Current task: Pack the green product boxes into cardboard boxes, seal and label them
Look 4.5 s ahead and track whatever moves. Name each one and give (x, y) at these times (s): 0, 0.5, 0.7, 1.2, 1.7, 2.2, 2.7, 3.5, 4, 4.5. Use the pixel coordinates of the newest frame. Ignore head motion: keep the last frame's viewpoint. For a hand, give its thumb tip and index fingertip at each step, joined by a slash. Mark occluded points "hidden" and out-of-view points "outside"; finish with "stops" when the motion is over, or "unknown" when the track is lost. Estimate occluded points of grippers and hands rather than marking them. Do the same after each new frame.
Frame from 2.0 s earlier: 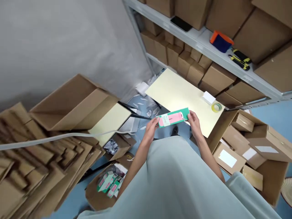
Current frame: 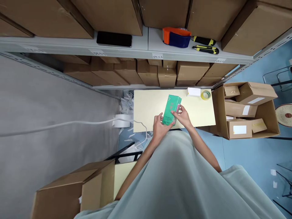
green product box with pink picture: (172, 110) (180, 109) (178, 110) (179, 110) (182, 110) (183, 110) (184, 113) (182, 114) (183, 110) (177, 110)
left hand: (173, 122)/(163, 113) (181, 120)/(174, 117) (180, 121)/(171, 116) (180, 121)/(173, 117) (181, 120)/(177, 117) (180, 121)/(173, 116) (175, 119)/(174, 115) (168, 112)/(168, 107) (180, 122)/(168, 112) (178, 124)/(165, 116)
right hand: (171, 110)/(175, 105) (184, 109)/(183, 103) (180, 112)/(184, 101) (183, 111)/(184, 102) (187, 109)/(185, 102) (189, 103)/(188, 99) (194, 115)/(189, 103) (193, 121)/(194, 111) (193, 107)/(189, 105) (183, 104)/(180, 102)

